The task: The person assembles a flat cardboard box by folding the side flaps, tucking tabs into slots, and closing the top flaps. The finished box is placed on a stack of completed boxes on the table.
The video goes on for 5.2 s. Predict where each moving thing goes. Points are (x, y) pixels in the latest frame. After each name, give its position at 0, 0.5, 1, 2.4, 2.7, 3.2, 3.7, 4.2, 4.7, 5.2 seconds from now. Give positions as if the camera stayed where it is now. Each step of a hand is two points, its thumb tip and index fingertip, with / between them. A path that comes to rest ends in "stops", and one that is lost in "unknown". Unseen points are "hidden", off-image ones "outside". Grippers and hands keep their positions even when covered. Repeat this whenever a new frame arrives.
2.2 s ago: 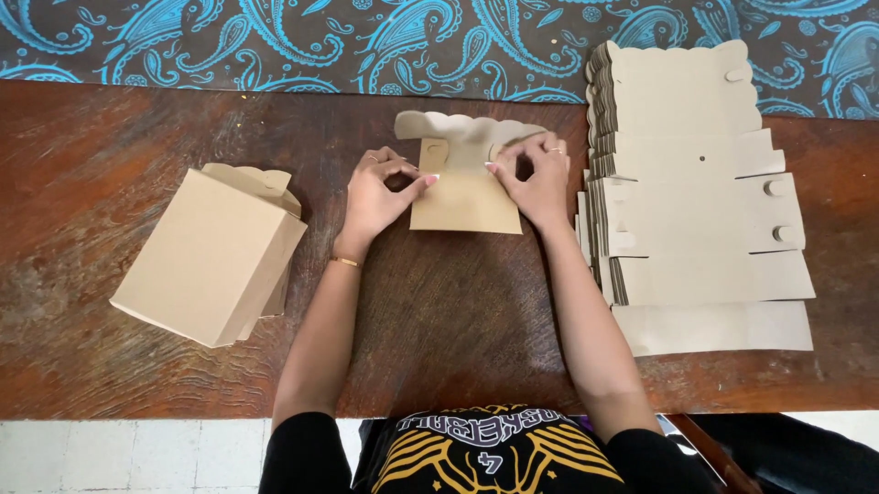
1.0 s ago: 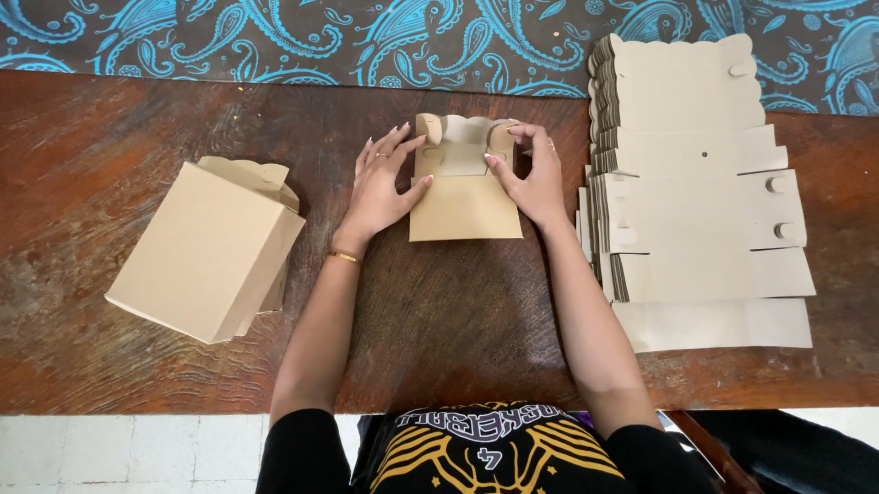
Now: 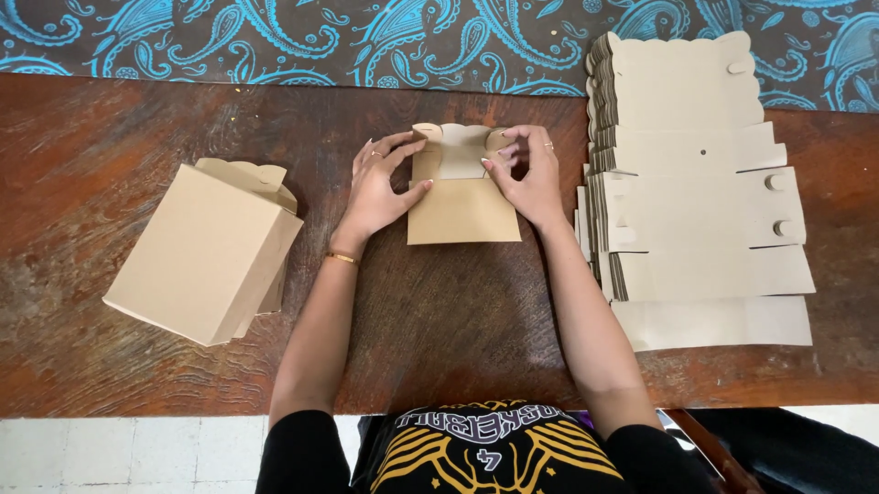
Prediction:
brown cardboard box blank with scalloped lid: (463, 184) (462, 185) (465, 194) (464, 200) (464, 201) (464, 201) (464, 200) (464, 198) (465, 194) (473, 164)
left hand: (429, 186)/(427, 143) (426, 185)/(423, 141) (433, 187)/(423, 154) (431, 171)/(420, 160) (432, 172)/(421, 162) (432, 173)/(423, 164) (429, 169)/(419, 164) (426, 164)/(418, 146) (429, 159)/(417, 141) (439, 110)/(435, 100)
right hand: (485, 161)/(507, 134) (484, 164)/(509, 130) (497, 148)/(500, 156) (496, 158)/(497, 154) (496, 157)/(498, 155) (495, 157)/(499, 155) (495, 156)/(499, 154) (490, 154)/(492, 140) (480, 167)/(500, 135) (513, 94)/(520, 107)

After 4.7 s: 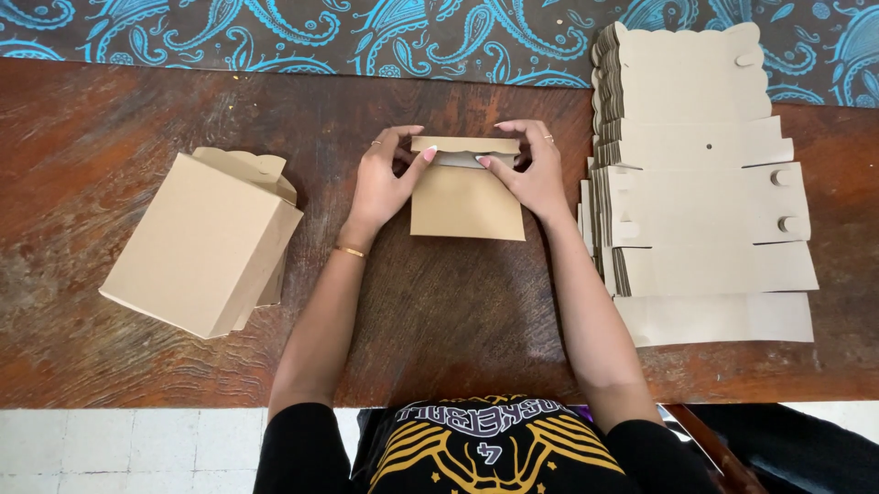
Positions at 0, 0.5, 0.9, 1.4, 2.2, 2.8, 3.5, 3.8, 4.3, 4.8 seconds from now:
brown cardboard box blank with scalloped lid: (467, 188) (476, 157) (497, 150) (480, 138) (486, 137) (494, 120) (506, 132) stops
left hand: (431, 152)/(419, 133) (442, 101)/(438, 91) (506, 25)/outside outside (556, 45)/(539, 16) (519, 27)/(510, 42) (542, 42)/outside (541, 45)/(555, 0) (540, 54)/(552, 9) (544, 60)/(566, 16)
right hand: (482, 160)/(503, 127) (517, 86)/(524, 100) (516, 30)/(570, 16) (515, 92)/(539, 32) (528, 73)/(544, 52) (570, 50)/(601, 59) (594, 15)/(595, 59) (587, 14)/(584, 55) (575, 24)/(579, 54) (569, 24)/(595, 43)

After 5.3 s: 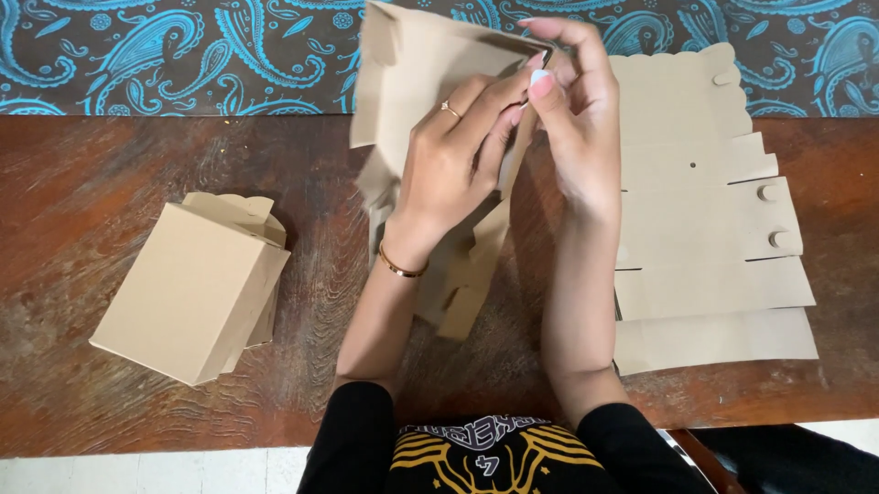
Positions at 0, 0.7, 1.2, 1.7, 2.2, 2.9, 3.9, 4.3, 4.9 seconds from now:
brown cardboard box blank with scalloped lid: (450, 167) (501, 152) (498, 157) (502, 161) (501, 165) (491, 177) (487, 183) stops
left hand: (511, 107)/(534, 66) (454, 76)/(475, 43) (409, 53)/(405, 55) (413, 61)/(415, 86) (429, 68)/(432, 91) (441, 72)/(444, 89) (467, 79)/(464, 98) (465, 77)/(463, 97) (484, 84)/(476, 96)
right hand: (538, 73)/(535, 33) (604, 37)/(584, 24) (610, 40)/(582, 26) (617, 38)/(586, 26) (616, 39)/(617, 14) (513, 77)/(515, 55) (502, 78)/(507, 64) stops

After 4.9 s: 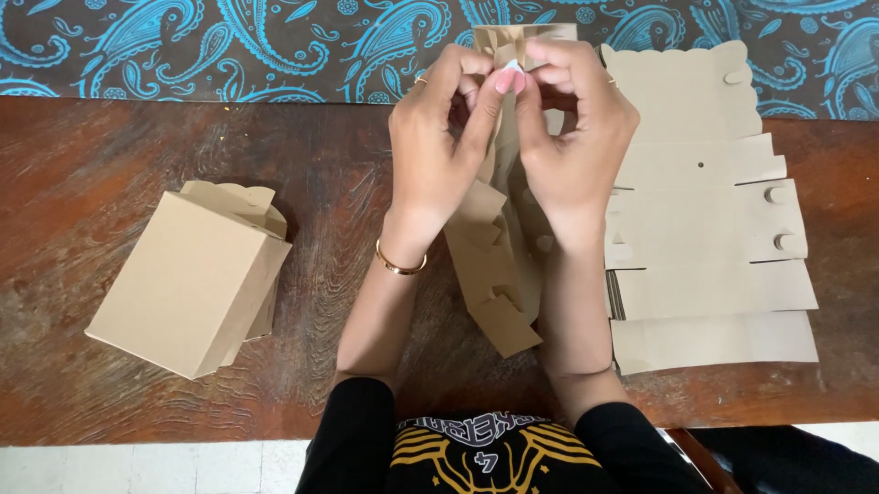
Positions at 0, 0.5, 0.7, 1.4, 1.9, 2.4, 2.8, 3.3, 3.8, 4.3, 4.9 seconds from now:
brown cardboard box blank with scalloped lid: (505, 184) (508, 184) (509, 185) (510, 169) (508, 167) (499, 141) (471, 107) (454, 107) (492, 105) (486, 103) (461, 81)
left hand: (503, 77)/(493, 89) (501, 73)/(495, 70) (502, 75)/(495, 73) (504, 72)/(493, 66) (503, 70)/(490, 22) (441, 43)/(434, 12) (315, 28)/(321, 11) (293, 24)/outside (403, 51)/(378, 2) (497, 83)/(493, 41) (416, 56)/(417, 47)
right hand: (525, 72)/(528, 54) (522, 73)/(530, 57) (521, 72)/(532, 54) (523, 72)/(533, 53) (510, 84)/(510, 59) (491, 104)/(502, 46) (578, 83)/(647, 6) (525, 140)/(537, 106) (572, 70)/(601, 118) (552, 112)/(548, 119) (500, 159)/(522, 61)

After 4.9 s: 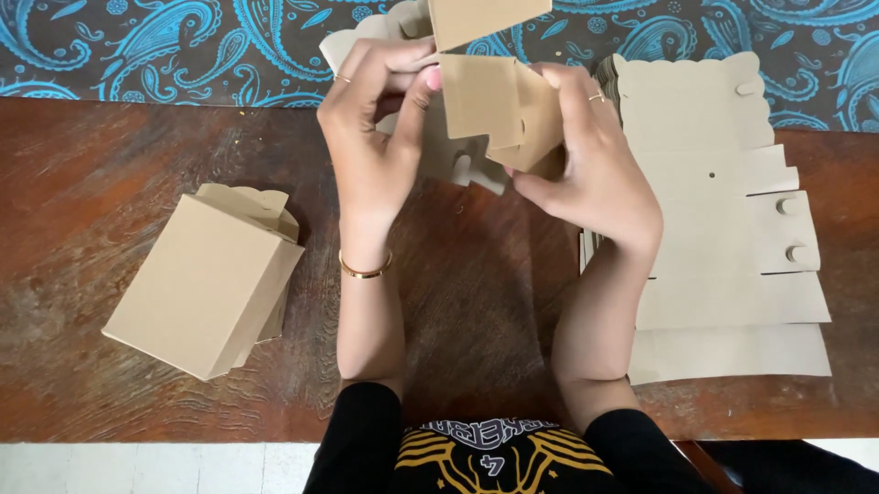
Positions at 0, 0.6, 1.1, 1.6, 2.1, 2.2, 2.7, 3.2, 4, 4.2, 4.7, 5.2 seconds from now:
brown cardboard box blank with scalloped lid: (474, 93) (471, 114) (473, 106) (477, 125) (466, 106) (466, 106) (457, 98) (471, 107) (459, 114) (461, 92) (470, 106) (533, 84)
left hand: (431, 70)/(432, 60) (410, 64)/(412, 50) (423, 82)/(421, 68) (494, 94)/(460, 42) (511, 104)/(503, 24) (514, 102)/(507, 24) (503, 100)/(500, 27) (517, 104)/(523, 38) (520, 113)/(517, 45) (523, 105)/(515, 39) (530, 106)/(552, 52) (575, 156)/(601, 94)
right hand: (510, 169)/(533, 74) (561, 123)/(545, 108) (585, 112)/(589, 139) (541, 102)/(549, 111) (546, 82)/(551, 97) (540, 81)/(548, 97) (532, 82)/(539, 105) (554, 83)/(562, 122) (545, 82)/(557, 123) (541, 75)/(552, 104) (548, 87)/(575, 8) (636, 58)/(624, 56)

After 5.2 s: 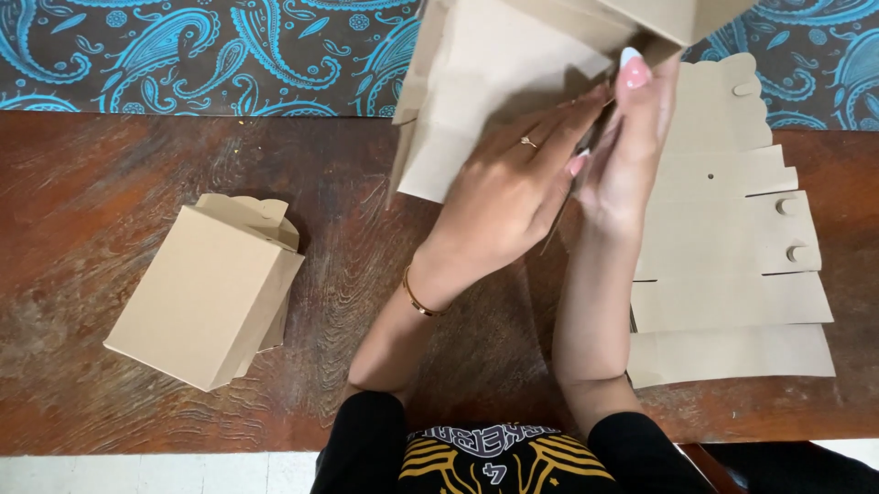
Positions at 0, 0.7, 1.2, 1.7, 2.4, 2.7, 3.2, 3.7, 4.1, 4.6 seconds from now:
brown cardboard box blank with scalloped lid: (529, 89) (587, 102) (551, 105) (499, 82) (556, 83) (561, 99) (554, 109) (532, 115) (522, 98) (514, 102)
left hand: (572, 160)/(597, 98) (461, 88)/(400, 9) (500, 98)/(452, 10) (512, 91)/(405, 8) (561, 146)/(505, 24) (549, 176)/(533, 47) (531, 194)/(533, 64) (541, 155)/(493, 50) (499, 86)/(505, 75) (511, 88)/(504, 75)
right hand: (630, 63)/(619, 60) (697, 62)/(685, 20) (663, 56)/(642, 44) (644, 61)/(631, 45) (586, 68)/(584, 59) (627, 56)/(608, 74) (619, 59)/(603, 85) (593, 65)/(575, 70) (532, 81)/(525, 55) (519, 84)/(535, 48)

